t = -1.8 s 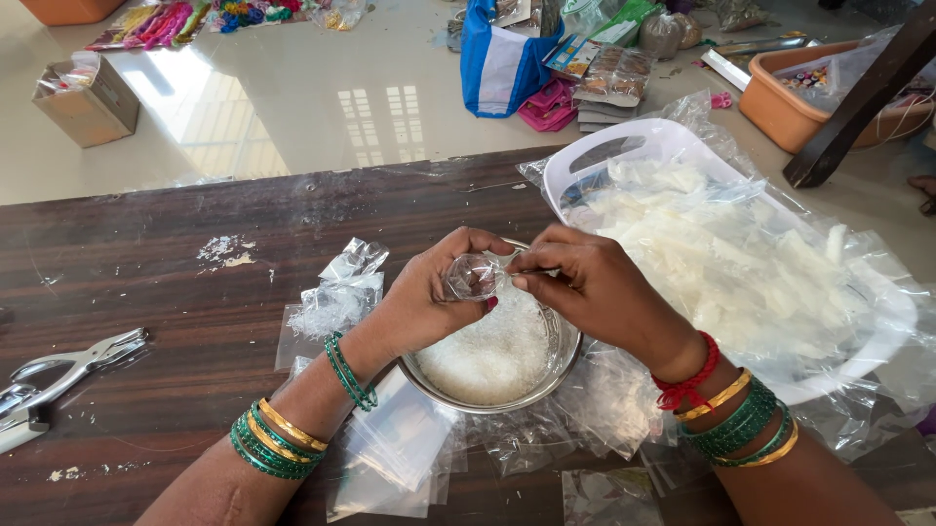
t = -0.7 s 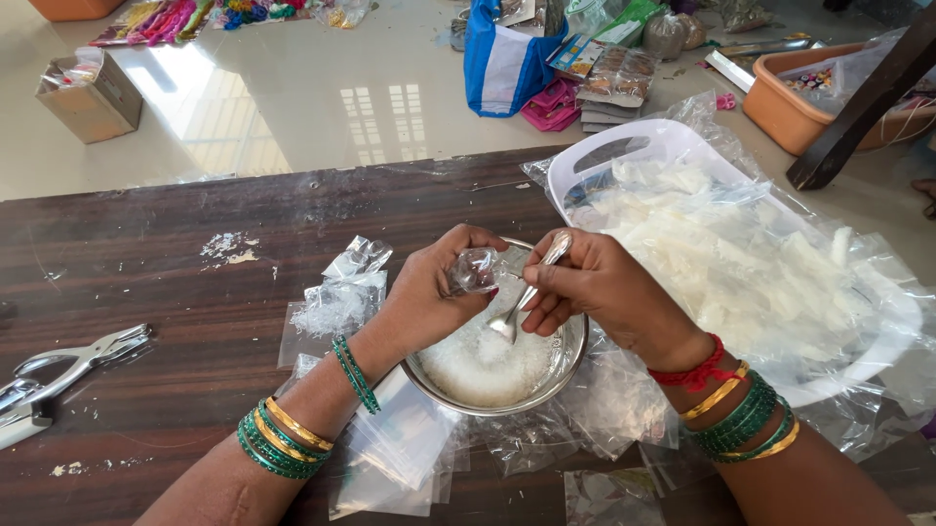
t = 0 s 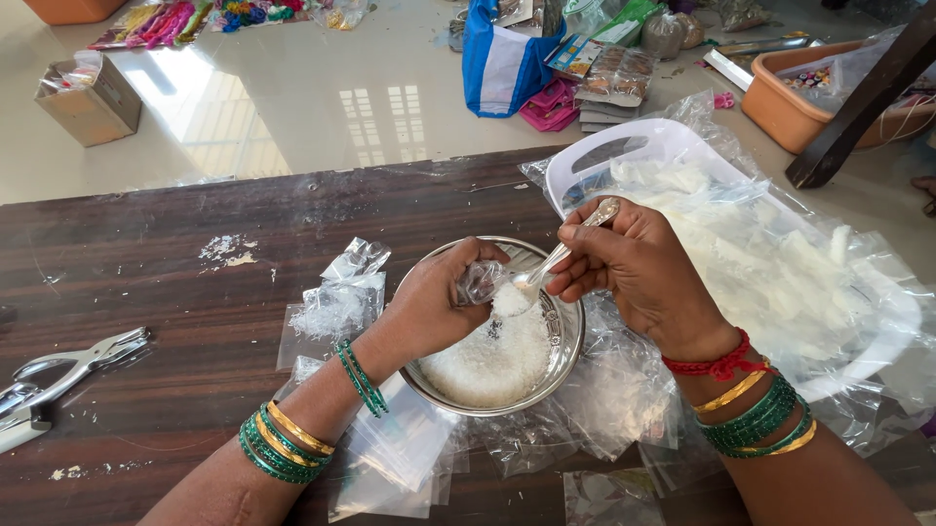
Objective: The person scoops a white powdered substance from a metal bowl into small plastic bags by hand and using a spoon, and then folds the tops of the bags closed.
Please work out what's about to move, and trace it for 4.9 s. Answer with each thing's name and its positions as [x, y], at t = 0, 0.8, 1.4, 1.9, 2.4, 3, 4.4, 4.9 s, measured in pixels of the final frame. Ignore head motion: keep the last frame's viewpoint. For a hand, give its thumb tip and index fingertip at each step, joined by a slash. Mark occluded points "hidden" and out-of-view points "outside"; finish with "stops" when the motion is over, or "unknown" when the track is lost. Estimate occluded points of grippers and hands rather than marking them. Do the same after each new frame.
small metal spoon: [553, 260] [525, 268] [569, 237] [536, 286] [508, 305] [496, 319] stops
small clear plastic bag: [480, 283] [486, 293] [447, 248] [447, 249] [469, 252] [367, 214] [367, 263] [367, 263]
small clear plastic bag: hidden hidden hidden hidden hidden hidden [627, 482] [511, 252]
left hand: [486, 310]/[500, 261] [494, 324]/[504, 272] [462, 235]/[473, 227] [445, 219]/[476, 217] [477, 256]/[485, 252] [359, 204]/[361, 202] [576, 516]/[591, 497] [496, 268]/[498, 270]
right hand: [572, 225]/[567, 225] [529, 262]/[526, 257] [576, 218]/[575, 219] [532, 274]/[534, 276] [502, 297]/[517, 259] [559, 236]/[572, 237] [570, 234]/[586, 242] [536, 282]/[518, 236]

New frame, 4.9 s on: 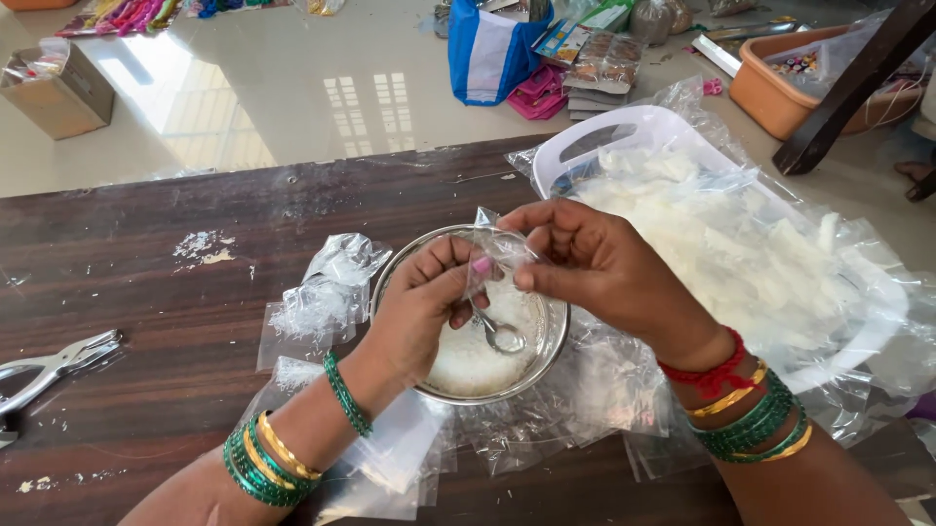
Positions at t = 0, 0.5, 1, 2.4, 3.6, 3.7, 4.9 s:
small clear plastic bag: [497, 248] [499, 235] [498, 280] [496, 275] [484, 290] [479, 304] [480, 294]
left hand: [483, 265]/[485, 266] [483, 260]/[485, 269] [502, 291]/[495, 301] [503, 291]/[495, 291] [498, 336]/[516, 228] [489, 335]/[517, 243] [476, 317]/[492, 272]
right hand: [523, 279]/[504, 231] [525, 251]/[528, 236] [511, 294]/[477, 248] [525, 283]/[498, 271] [520, 321]/[474, 299] [518, 331]/[478, 323] [525, 303]/[478, 298]

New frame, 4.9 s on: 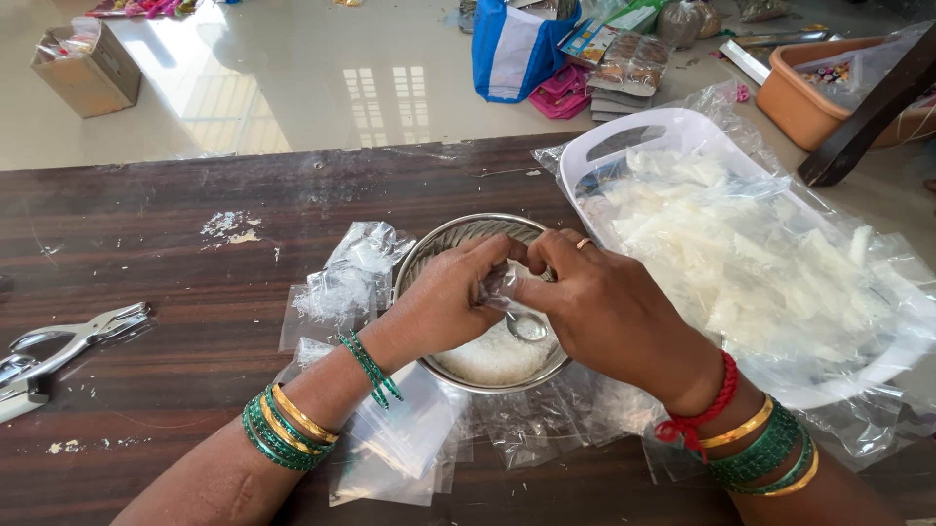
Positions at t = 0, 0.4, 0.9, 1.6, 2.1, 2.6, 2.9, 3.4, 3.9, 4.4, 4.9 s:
small metal spoon: [513, 317] [513, 317] [513, 317] [493, 299] [506, 292] [550, 263] [545, 263] [538, 282] [578, 247] [570, 231] [596, 217]
small clear plastic bag: [505, 286] [514, 284] [456, 223] [435, 214] [444, 218] [444, 218] [456, 224] [456, 224] [478, 243] [499, 270] [482, 242]
left hand: [498, 309]/[517, 265] [503, 306]/[517, 260] [476, 241]/[467, 217] [464, 232]/[454, 207] [473, 235]/[458, 213] [476, 236]/[457, 209] [480, 242]/[465, 212] [481, 243]/[466, 215] [495, 266]/[479, 228] [511, 304]/[509, 246] [509, 265]/[499, 233]
right hand: [551, 297]/[505, 290] [528, 285]/[531, 259] [505, 305]/[512, 299] [503, 325]/[506, 304] [526, 304]/[536, 292] [548, 259]/[542, 249] [556, 244]/[555, 231] [546, 266]/[547, 257] [600, 219]/[595, 212] [587, 214]/[592, 205] [607, 203]/[623, 187]

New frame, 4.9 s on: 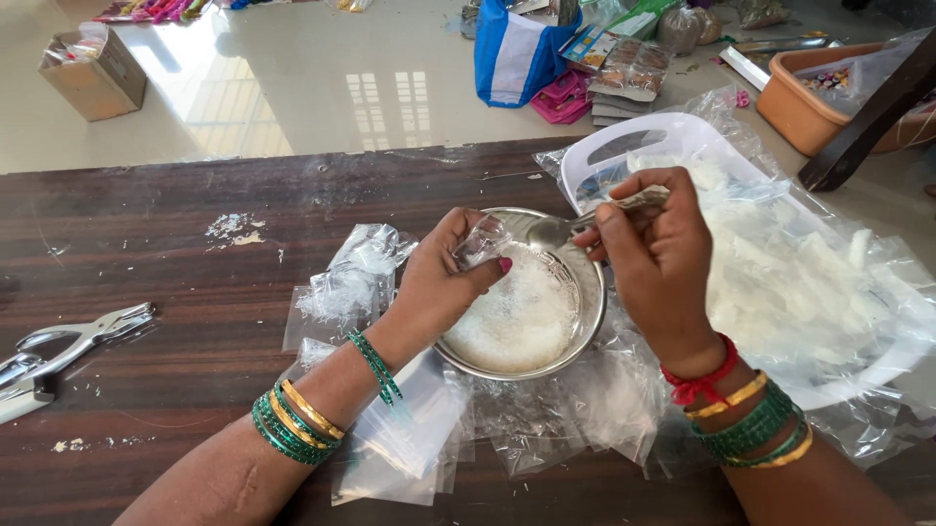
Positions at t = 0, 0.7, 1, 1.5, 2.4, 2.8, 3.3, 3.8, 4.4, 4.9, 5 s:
small metal spoon: [592, 218] [566, 253] [579, 242] [604, 214] [555, 266] [568, 291] stops
small clear plastic bag: [481, 244] [480, 246] [482, 250] [495, 260] [481, 240] [519, 246] [466, 237] [347, 234] [353, 253] stops
left hand: [509, 267]/[499, 235] [507, 268]/[495, 234] [509, 272]/[497, 240] [515, 283]/[502, 248] [456, 210]/[498, 228] [481, 229]/[524, 211] [465, 210]/[466, 206] [346, 221]/[334, 218] [376, 180]/[337, 200] [427, 199]/[401, 210] [437, 208]/[414, 215]
right hand: [605, 205]/[620, 190] [576, 234]/[577, 225] [592, 225]/[593, 213] [623, 198]/[631, 186] [569, 237]/[578, 220] [532, 260]/[542, 212] [566, 234]/[567, 227] [639, 235]/[640, 234] [614, 340]/[626, 294] [631, 282]/[634, 271] [629, 293]/[626, 277]

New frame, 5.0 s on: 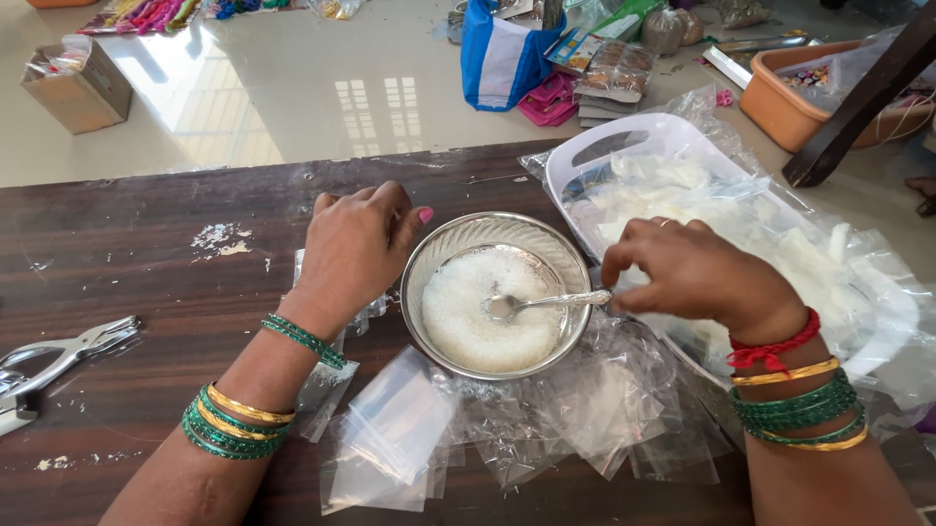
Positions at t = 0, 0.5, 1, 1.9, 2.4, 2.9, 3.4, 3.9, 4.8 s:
small clear plastic bag: hidden hidden hidden [607, 282] [593, 246] [547, 251] [523, 260] [507, 291] [494, 290]
left hand: [423, 214]/[400, 222] [432, 233]/[424, 234] [441, 246]/[434, 246] [447, 253]/[439, 252] [448, 257]/[433, 255] [525, 293]/[504, 244] [505, 270]/[490, 286] [517, 306]/[497, 312] [501, 261]/[489, 293]
right hand: [616, 294]/[613, 278] [622, 263]/[627, 257] [610, 281]/[604, 276] [604, 263]/[614, 263] [603, 262]/[614, 259] [587, 213]/[595, 222] [553, 246]/[542, 232] [521, 304]/[481, 283] [513, 328]/[503, 310]

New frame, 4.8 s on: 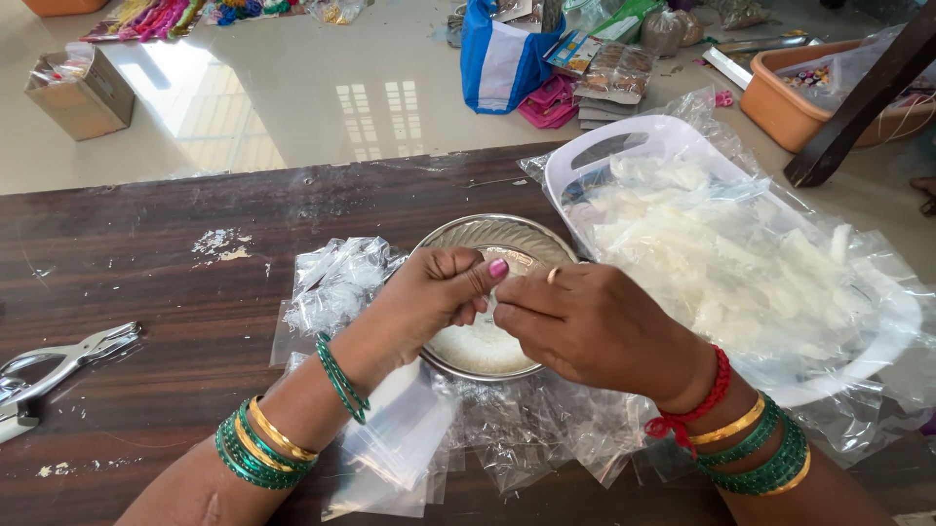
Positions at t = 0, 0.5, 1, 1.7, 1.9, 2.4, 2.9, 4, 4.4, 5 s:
small metal spoon: [543, 293] [543, 293] [543, 293] [543, 293] [543, 293] [528, 290] [541, 272] [576, 255] [565, 253] [537, 259]
small clear plastic bag: [493, 295] [497, 279] [495, 261] [476, 288] [473, 291] [474, 287] [462, 272] [464, 276] [481, 283] [485, 288]
left hand: [499, 266]/[488, 298] [486, 253]/[457, 289] [521, 293]/[483, 306] [479, 313]/[509, 232] [490, 313]/[509, 229] [501, 316]/[506, 229] [494, 293]/[479, 207] [495, 296]/[482, 216] [502, 318]/[499, 244] [503, 324]/[511, 248]
right hand: [512, 333]/[502, 316] [500, 330]/[506, 269] [510, 330]/[516, 314] [536, 321]/[499, 310] [582, 251]/[558, 235] [548, 294]/[560, 279] [546, 255]/[563, 256] [602, 218]/[608, 219] [589, 219]/[598, 223] [562, 233]/[567, 236]

